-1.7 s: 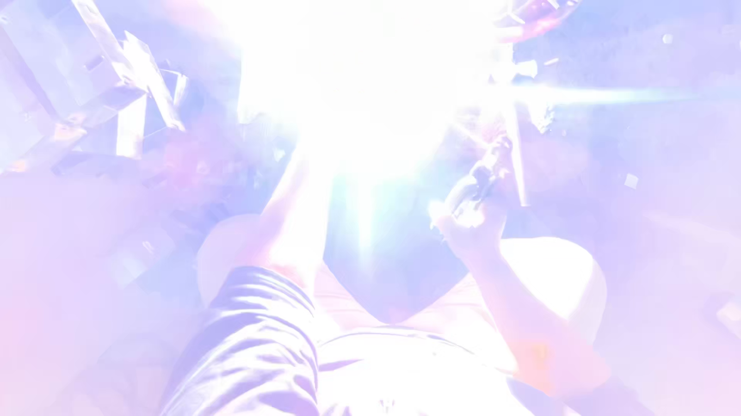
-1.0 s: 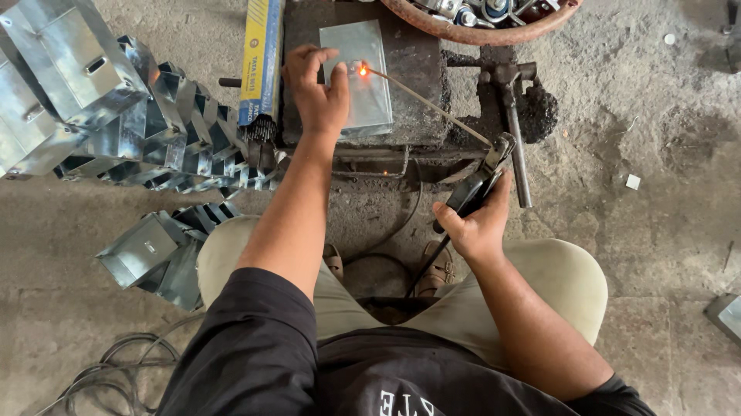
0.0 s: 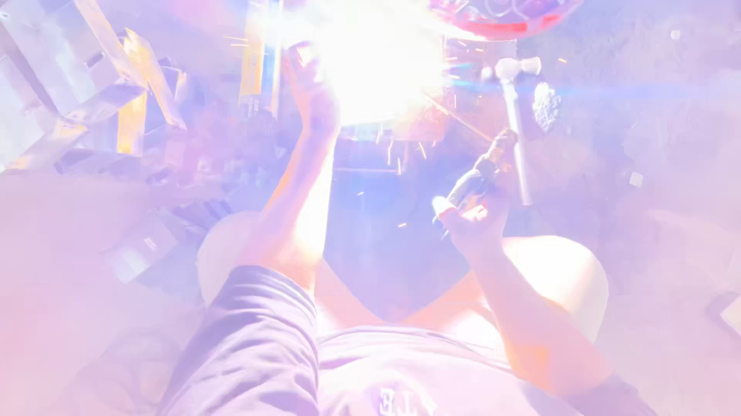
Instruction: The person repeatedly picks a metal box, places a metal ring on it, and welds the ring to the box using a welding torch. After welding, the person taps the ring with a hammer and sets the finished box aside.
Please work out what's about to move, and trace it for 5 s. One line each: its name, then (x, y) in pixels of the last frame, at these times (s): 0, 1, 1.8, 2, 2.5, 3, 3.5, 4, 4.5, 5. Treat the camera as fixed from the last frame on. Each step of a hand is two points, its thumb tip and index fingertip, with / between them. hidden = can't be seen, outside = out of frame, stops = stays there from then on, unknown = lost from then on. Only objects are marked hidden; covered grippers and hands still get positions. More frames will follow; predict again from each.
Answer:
black welding electrode holder: (475, 183) (572, 211) (560, 196) (568, 194) (572, 188) (551, 191) (545, 194) (548, 194) (556, 188) (520, 218)
galvanized metal box: (364, 79) (360, 100) (377, 105) (389, 90) (392, 114) (404, 104) (387, 109) (383, 108) (388, 113) (394, 114)
steel ring with bracket: hidden (392, 110) (373, 71) hidden hidden hidden hidden hidden hidden hidden
left hand: (327, 66)/(331, 52) (348, 136)/(319, 135) (326, 166)/(401, 156) (343, 150)/(341, 86) (337, 160)/(330, 83) (342, 160)/(328, 88) (336, 159)/(327, 94) (327, 157)/(313, 96) (339, 157)/(326, 78) (438, 288)/(436, 255)
right hand: (443, 200)/(482, 169) (581, 210)/(582, 181) (579, 185)/(568, 172) (575, 180)/(570, 177) (539, 196)/(581, 160) (523, 206)/(557, 170) (518, 206)/(553, 165) (519, 204)/(547, 174) (528, 197)/(554, 170) (500, 249)/(518, 210)

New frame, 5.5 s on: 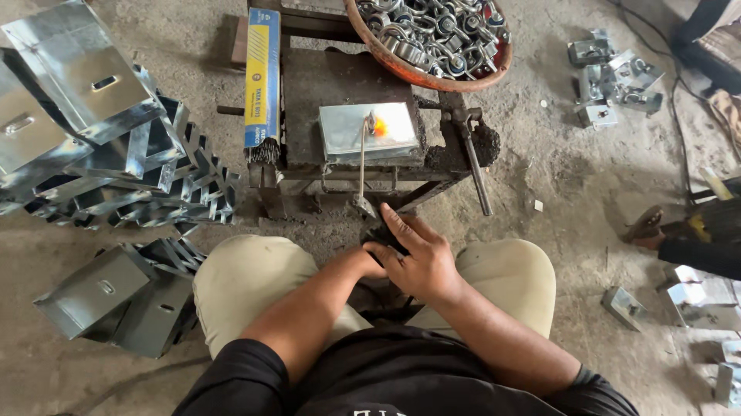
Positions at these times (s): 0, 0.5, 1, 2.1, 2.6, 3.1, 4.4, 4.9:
black welding electrode holder: (380, 229) (379, 222) (378, 221) (380, 220) (460, 194) (562, 296) (545, 290) (545, 290)
galvanized metal box: (368, 132) (368, 132) (368, 132) (368, 132) (368, 132) (371, 130) (593, 269) (593, 269)
left hand: (405, 270)/(411, 257) (405, 274)/(414, 262) (404, 266)/(410, 259) (406, 271)/(415, 263) (391, 265)/(393, 251) (337, 165)/(324, 101) (474, 234)/(474, 207) (181, 237)/(149, 226)
right hand: (369, 248)/(384, 204) (367, 238)/(380, 197) (367, 238)/(380, 195) (371, 237)/(383, 195) (456, 197)/(466, 177) (577, 282)/(559, 281) (605, 343)/(593, 348) (552, 224)/(546, 230)

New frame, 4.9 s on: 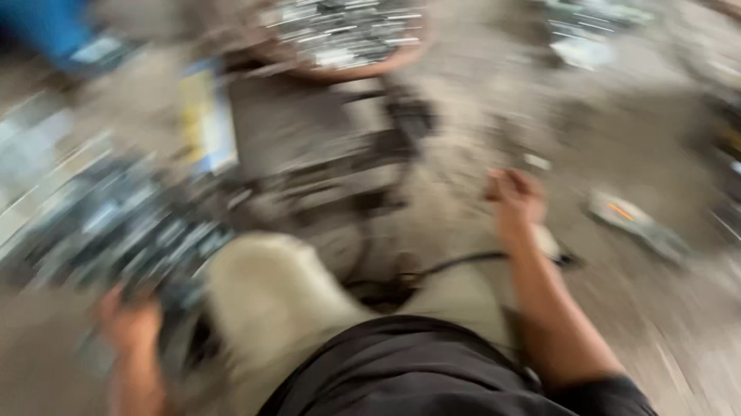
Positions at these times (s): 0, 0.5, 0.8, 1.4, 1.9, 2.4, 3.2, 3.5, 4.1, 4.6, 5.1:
metal-handled hammer: (408, 130) (408, 130) (408, 130) (408, 130) (408, 130) (408, 130) (408, 130) (408, 130) (406, 123) (415, 122) (359, 166)
galvanized metal box: (96, 340) (96, 340) (102, 331) (232, 208) (288, 168) (323, 186) (300, 179) (300, 179) (303, 174) stops
steel ring with bracket: hidden hidden hidden hidden hidden hidden (340, 26) (333, 127) (284, 153) stops
left hand: (151, 280)/(122, 276) (170, 350)/(158, 349) (136, 334)/(125, 330) (192, 204)/(170, 178) (318, 154)/(313, 139) (380, 28)/(364, 24) (353, 28)/(339, 35) (318, 99)/(324, 104) (278, 133)/(277, 131) stops
right hand: (496, 176)/(494, 184) (397, 171)/(398, 177) (371, 171)/(372, 176) (348, 153)/(349, 162) (348, 177)/(352, 175) (336, 172)/(337, 167) (357, 137)/(365, 125) (355, 149)/(358, 131) (400, 147)/(413, 127) (415, 155)/(424, 153) (378, 199)/(383, 189)

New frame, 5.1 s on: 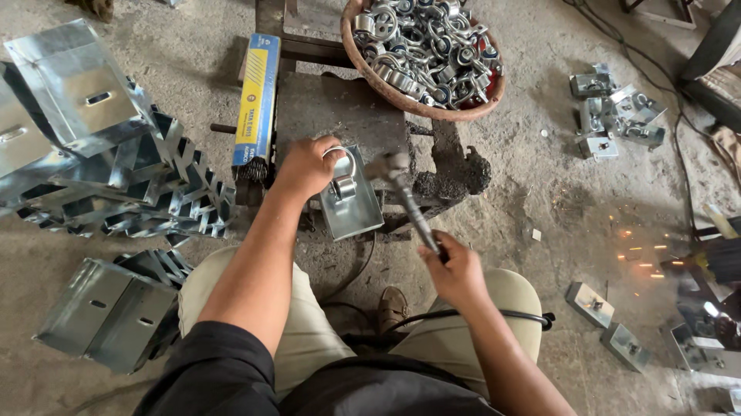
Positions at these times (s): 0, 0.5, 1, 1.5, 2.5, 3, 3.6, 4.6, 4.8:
black welding electrode holder: (548, 320) (548, 320) (548, 320) (548, 320) (548, 320) (548, 320) (548, 320) (567, 304) (633, 262)
metal-handled hammer: (413, 210) (619, 105) (384, 230) (399, 227) (436, 221) (467, 186) (477, 176) (484, 174) (484, 174)
galvanized metal box: (348, 194) (353, 193) (358, 195) (357, 197) (359, 194) (366, 210) (339, 135) stops
steel ring with bracket: (342, 172) (348, 174) (353, 174) (354, 177) (346, 179) (360, 191) hidden hidden hidden
left hand: (342, 152)/(341, 145) (349, 153)/(348, 147) (354, 155)/(353, 151) (358, 159)/(353, 154) (337, 160)/(334, 151) (352, 173)/(349, 166) (343, 161)/(338, 154) (341, 132)/(334, 120) (338, 128)/(333, 122)
right hand: (422, 250)/(427, 240) (558, 206)/(558, 198) (413, 259)/(411, 259) outside (425, 258)/(431, 253) (471, 226)/(478, 226) (459, 211)/(473, 194) (577, 300)/(572, 288) (660, 277)/(637, 247)

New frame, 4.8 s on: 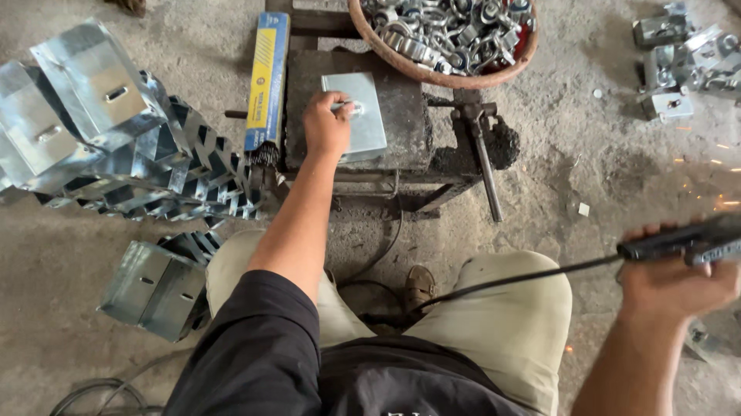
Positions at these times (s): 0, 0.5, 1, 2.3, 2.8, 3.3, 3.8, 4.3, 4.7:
black welding electrode holder: (683, 240) (474, 169) (465, 184) (446, 196) (451, 194) (452, 194) (452, 195) (460, 193) (454, 192)
left hand: (350, 104)/(344, 98) (342, 108)/(342, 103) (337, 105)/(338, 103) (339, 107)/(339, 106) (330, 112)/(335, 105) (336, 108)/(339, 107) (328, 118)/(335, 105) (339, 107)/(343, 104) (332, 101)/(331, 102)
right hand: (722, 257)/(694, 222) (453, 170)/(468, 159) (433, 190)/(463, 170) (420, 205)/(444, 188) (421, 203)/(446, 190) (422, 204)/(448, 192) (422, 204)/(450, 189) (434, 196)/(456, 181) (429, 195)/(450, 183)

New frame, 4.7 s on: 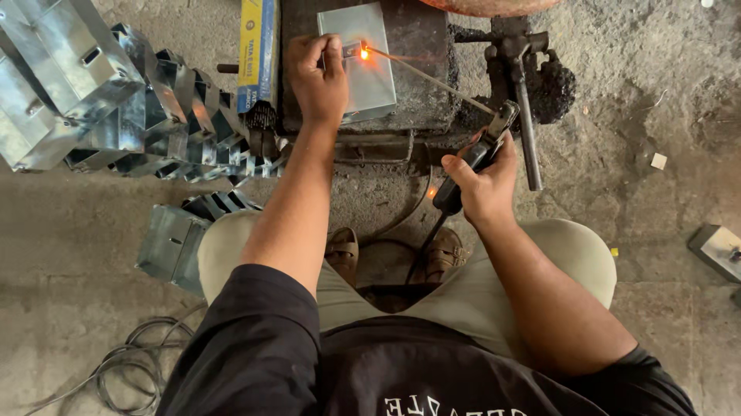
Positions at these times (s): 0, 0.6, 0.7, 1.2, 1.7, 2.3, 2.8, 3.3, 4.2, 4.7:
black welding electrode holder: (475, 158) (475, 155) (490, 149) (531, 143) (548, 146) (540, 140) (550, 173) (623, 293) (636, 288) (636, 288)
metal-handled hammer: (521, 102) (521, 102) (521, 102) (521, 102) (521, 102) (521, 102) (521, 102) (521, 102) (513, 108) (379, 98)
galvanized metal box: (359, 61) (363, 68) (359, 61) (357, 63) (347, 66) (342, 64) (335, 64) (341, 65) (327, 76) (326, 82)
steel ring with bracket: hidden hidden hidden hidden (357, 73) (346, 91) (343, 89) (344, 88) hidden hidden
left hand: (334, 40)/(333, 41) (319, 38)/(323, 44) (319, 38)/(321, 40) (410, 109)/(327, 83) (290, 119)/(347, 98) (299, 126)/(384, 123) (305, 122)/(382, 110) (309, 120)/(379, 110) (314, 110)/outside (318, 111)/outside
right hand: (448, 158)/(476, 142) (449, 155)/(477, 137) (483, 142)/(498, 126) (554, 122)/(529, 107) (564, 115)/(547, 104) (547, 115)/(541, 106) (570, 158)/(548, 145) (636, 282)/(604, 283) (507, 150)/(528, 109) (413, 137)/(414, 104)

